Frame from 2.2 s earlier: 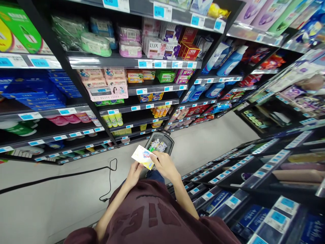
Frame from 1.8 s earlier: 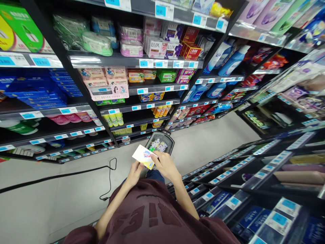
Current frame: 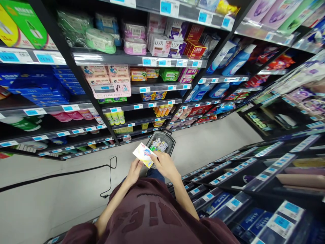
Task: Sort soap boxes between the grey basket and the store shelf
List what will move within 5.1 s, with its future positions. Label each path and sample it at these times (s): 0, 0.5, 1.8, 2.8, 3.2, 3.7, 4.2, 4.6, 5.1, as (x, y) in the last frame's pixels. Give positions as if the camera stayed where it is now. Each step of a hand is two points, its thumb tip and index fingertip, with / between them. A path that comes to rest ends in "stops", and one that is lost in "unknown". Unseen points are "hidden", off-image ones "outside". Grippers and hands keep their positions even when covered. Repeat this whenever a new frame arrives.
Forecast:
left hand: (142, 159)/(147, 157) (141, 159)/(146, 156) (139, 158)/(144, 155) (140, 158)/(144, 155) (140, 160)/(144, 155) (147, 164)/(142, 151) (147, 164)/(141, 152) (145, 163)/(136, 150) (146, 165)/(136, 151)
right hand: (151, 154)/(152, 160) (150, 155)/(152, 160) (148, 155)/(150, 161) (147, 156)/(149, 161) (147, 156)/(147, 160) (149, 153)/(149, 143) (157, 146)/(143, 148) stops

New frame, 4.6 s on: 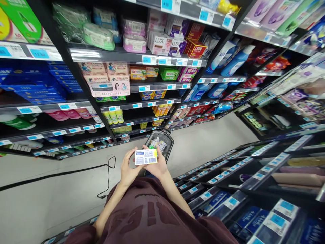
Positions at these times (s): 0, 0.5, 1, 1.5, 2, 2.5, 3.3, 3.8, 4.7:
left hand: (144, 163)/(135, 150) (145, 166)/(135, 151) (145, 165)/(136, 151) (144, 164)/(136, 152) (144, 164)/(136, 152) (143, 164)/(136, 152) (145, 164)/(140, 149) (144, 163)/(142, 151) (143, 164)/(133, 148)
right hand: (156, 146)/(142, 146) (155, 147)/(142, 148) (154, 147)/(141, 148) (154, 147)/(141, 148) (153, 147)/(141, 150) (153, 147)/(141, 151) (151, 148)/(141, 151) (149, 149)/(141, 152) (150, 149)/(146, 151)

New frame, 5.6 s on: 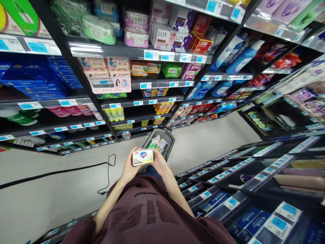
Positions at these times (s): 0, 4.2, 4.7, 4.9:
white and yellow soap box: (143, 157) outside stops
right hand: (152, 148)/(149, 150) (90, 6)/outside unknown

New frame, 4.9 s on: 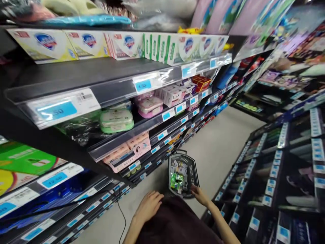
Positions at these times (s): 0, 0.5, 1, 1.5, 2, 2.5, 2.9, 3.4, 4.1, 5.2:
left hand: (160, 202)/(165, 198) (177, 203)/(178, 199) (219, 206)/(220, 204) (217, 201)/(217, 197) (206, 195)/(204, 193) (193, 183)/(191, 182) (185, 176)/(184, 176) (185, 174)/(184, 168) (186, 173)/(186, 166) unknown
right hand: (188, 190)/(190, 195) (207, 190)/(205, 191) (231, 207)/(223, 204) (228, 197)/(224, 196) (217, 190)/(213, 187) (207, 191)/(207, 189) (200, 189)/(203, 188) (201, 189)/(202, 186) (200, 192)/(201, 186) unknown

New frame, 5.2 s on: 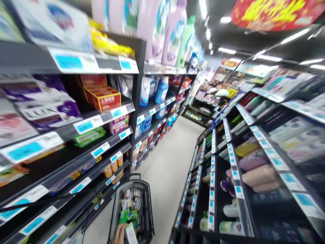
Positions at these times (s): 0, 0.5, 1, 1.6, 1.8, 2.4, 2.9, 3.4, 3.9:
white soap box with pink and green trim: hidden (121, 238) (138, 233) (152, 242) outside outside outside outside outside

